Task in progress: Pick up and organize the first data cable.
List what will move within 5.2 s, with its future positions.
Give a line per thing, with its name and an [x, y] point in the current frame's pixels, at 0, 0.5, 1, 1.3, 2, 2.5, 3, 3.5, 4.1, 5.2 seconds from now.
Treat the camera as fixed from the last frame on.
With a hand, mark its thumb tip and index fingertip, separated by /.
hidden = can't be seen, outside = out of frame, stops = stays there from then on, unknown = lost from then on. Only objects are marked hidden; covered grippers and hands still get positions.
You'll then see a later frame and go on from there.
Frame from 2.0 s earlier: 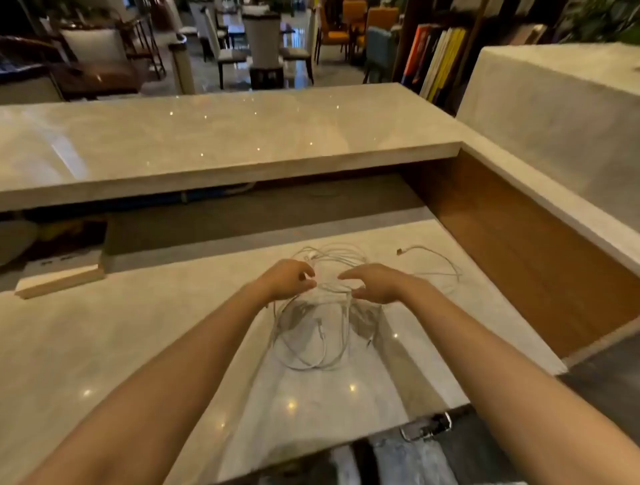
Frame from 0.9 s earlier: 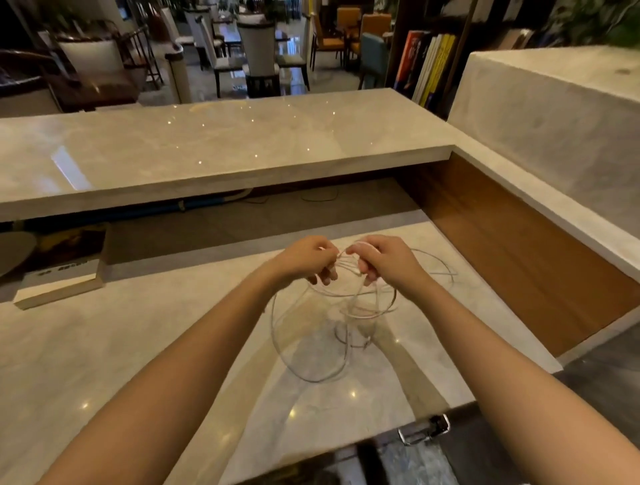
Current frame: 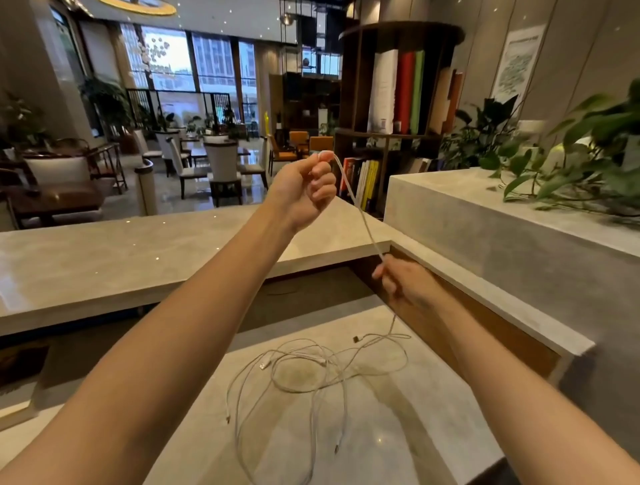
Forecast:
white data cable: [380, 262] [382, 282] [384, 224] [362, 211] [346, 238] [345, 242] [345, 223] [326, 219] [354, 243] [361, 265]
left hand: [321, 159]/[332, 158] [355, 225]/[358, 236] [357, 205]/[367, 211] [336, 176]/[343, 180] [337, 219]/[345, 237] [324, 212]/[330, 222] [322, 200]/[324, 208] [314, 173]/[324, 172] [343, 214]/[349, 229] [353, 240]/[358, 258]
right hand: [384, 256]/[372, 279] [350, 238]/[352, 248] [383, 194]/[383, 214] [389, 275]/[375, 293] [337, 211]/[341, 207] [350, 223]/[340, 239] [373, 226]/[363, 238] [352, 286]/[348, 291] [375, 201]/[366, 205] [365, 270]/[361, 267]

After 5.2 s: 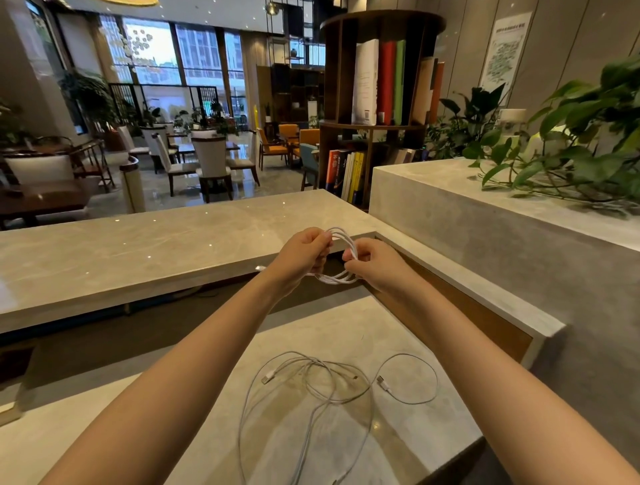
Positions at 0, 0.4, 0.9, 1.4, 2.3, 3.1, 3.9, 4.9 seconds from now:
white data cable: [337, 256] [323, 257] [341, 267] [343, 264] [339, 265] [334, 292] [329, 306] [305, 306]
left hand: [330, 232]/[334, 249] [312, 231]/[320, 245] [321, 251]/[329, 253] [328, 249]/[341, 252] [330, 250]/[326, 254] [338, 261]/[339, 276] [332, 281]/[332, 297] [297, 282]/[307, 279]
right hand: [342, 261]/[338, 258] [360, 244]/[349, 256] [353, 276]/[345, 273] [351, 264]/[341, 266] [348, 265]/[341, 258] [339, 266]/[339, 265] [334, 266]/[336, 271] [321, 305]/[317, 316]

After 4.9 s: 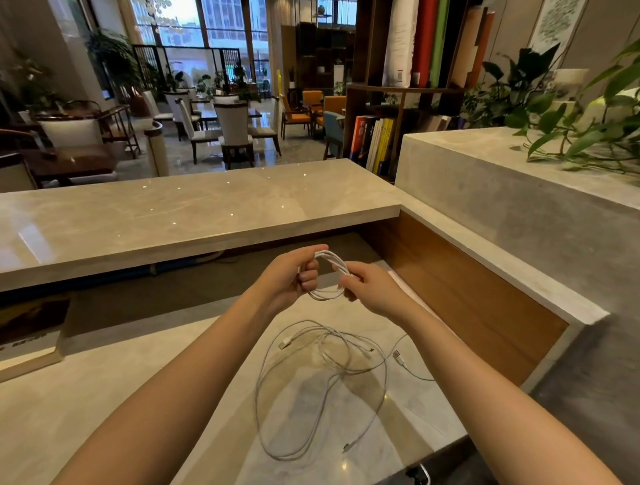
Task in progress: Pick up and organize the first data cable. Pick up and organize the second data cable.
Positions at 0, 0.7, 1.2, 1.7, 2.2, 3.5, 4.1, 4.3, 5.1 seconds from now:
white data cable: [326, 275] [254, 309] [226, 355] [209, 382] [217, 384] stops
light grey data cable: [298, 385] [298, 385] [298, 385] [298, 385] [298, 385] [360, 286] [400, 206] [378, 215] [381, 218]
left hand: [317, 251]/[328, 249] [260, 289]/[266, 288] [217, 363]/[222, 348] [198, 386]/[203, 374] [255, 333]/[265, 328] [355, 224]/[354, 238] [343, 107]/[357, 110] [346, 119]/[366, 118] [359, 194]/[372, 219]
right hand: [341, 276]/[337, 286] [274, 292]/[265, 306] [244, 352]/[243, 355] [232, 374]/[235, 375] [307, 311]/[298, 309] [374, 231]/[375, 232] [396, 223]/[386, 244] [368, 233]/[369, 259] [364, 195]/[351, 197]

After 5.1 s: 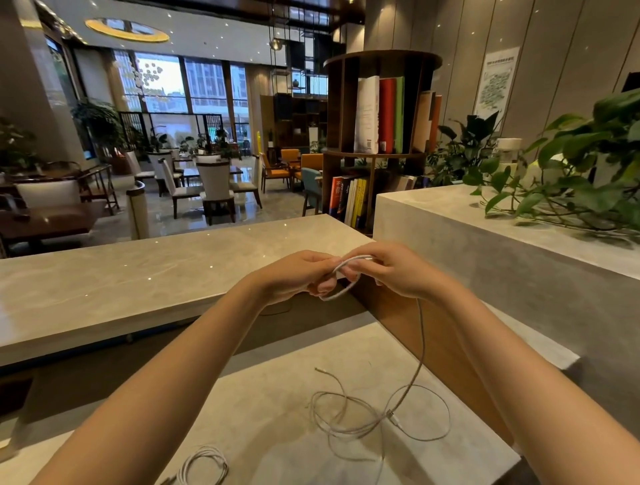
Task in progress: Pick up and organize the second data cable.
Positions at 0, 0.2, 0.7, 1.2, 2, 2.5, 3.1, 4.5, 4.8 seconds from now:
light grey data cable: [365, 290] [361, 305] [340, 310] [331, 321] [328, 329] [332, 334] [325, 334] [322, 289] [294, 282]
left hand: [343, 259]/[356, 282] [333, 261]/[345, 282] [315, 270]/[325, 280] [308, 267]/[323, 279] [320, 297]/[319, 282] [323, 298]/[311, 301] [311, 304]/[312, 299] [285, 233]/[295, 236] [310, 254]/[312, 259]
right hand: [347, 260]/[335, 261] [349, 260]/[346, 278] [348, 268]/[341, 295] [342, 277]/[324, 302] [339, 277]/[330, 301] [332, 282]/[327, 310] [330, 288]/[322, 310] [338, 328]/[324, 350] [299, 327]/[307, 333]

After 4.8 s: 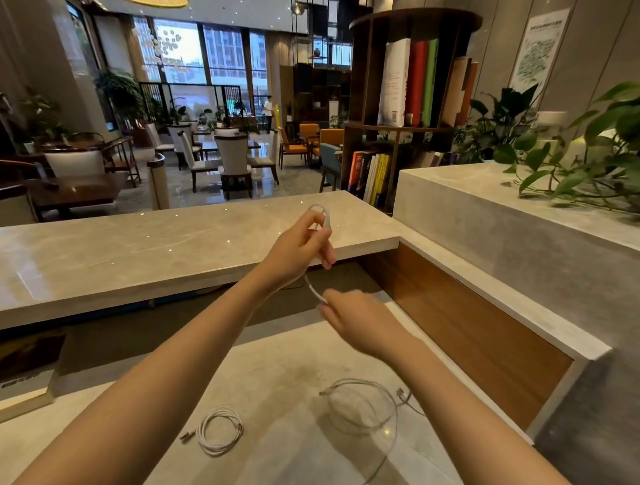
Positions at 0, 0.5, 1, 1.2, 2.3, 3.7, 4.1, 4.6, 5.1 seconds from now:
light grey data cable: [318, 250] [330, 262] [338, 272] [341, 272] [352, 262] [336, 255] [327, 269] [354, 279] [357, 290]
left hand: [330, 227]/[331, 233] [318, 235]/[327, 248] [328, 243]/[332, 251] [327, 244]/[331, 252] [332, 240]/[346, 250] [310, 230]/[320, 223] [306, 247]/[315, 247] [333, 264]/[345, 262] [335, 273]/[348, 276]
right hand: [316, 302]/[323, 308] [352, 230]/[345, 228] [358, 265]/[357, 274] [355, 262]/[344, 277] [356, 266]/[354, 271] [404, 273]/[390, 270] [409, 269]/[395, 282] [357, 322]/[353, 316] [359, 294]/[348, 287]

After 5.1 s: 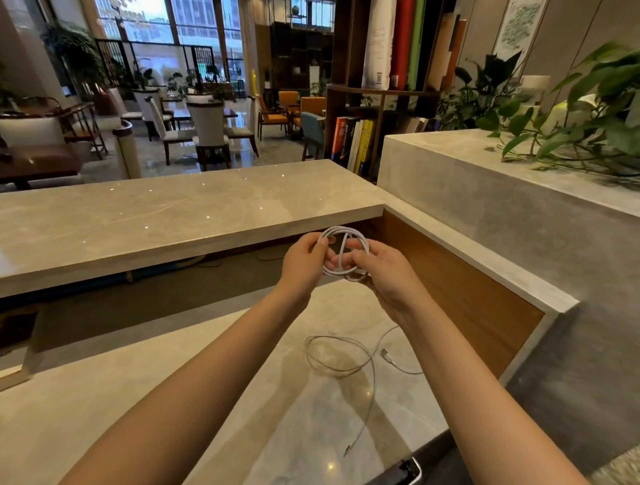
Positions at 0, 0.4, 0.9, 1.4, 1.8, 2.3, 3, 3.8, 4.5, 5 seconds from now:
light grey data cable: [344, 253] [342, 268] [340, 269] [331, 256] [338, 266] [324, 273] [340, 287] [358, 285] [342, 301] [351, 280]
left hand: [322, 237]/[335, 240] [331, 250]/[341, 255] [324, 248]/[333, 252] [276, 246]/[289, 240] [286, 244]/[295, 252] [280, 250]/[288, 251] [333, 267]/[342, 278] [348, 265]/[357, 277] [340, 275]/[347, 285] [345, 254]/[349, 264]
right hand: [347, 256]/[335, 249] [353, 270]/[342, 273] [359, 258]/[350, 272] [360, 265]/[347, 270] [362, 277]/[356, 282] [353, 274]/[344, 281] [353, 285]/[360, 302] [380, 246]/[366, 245] [370, 285]/[372, 292] [367, 271]/[355, 278]

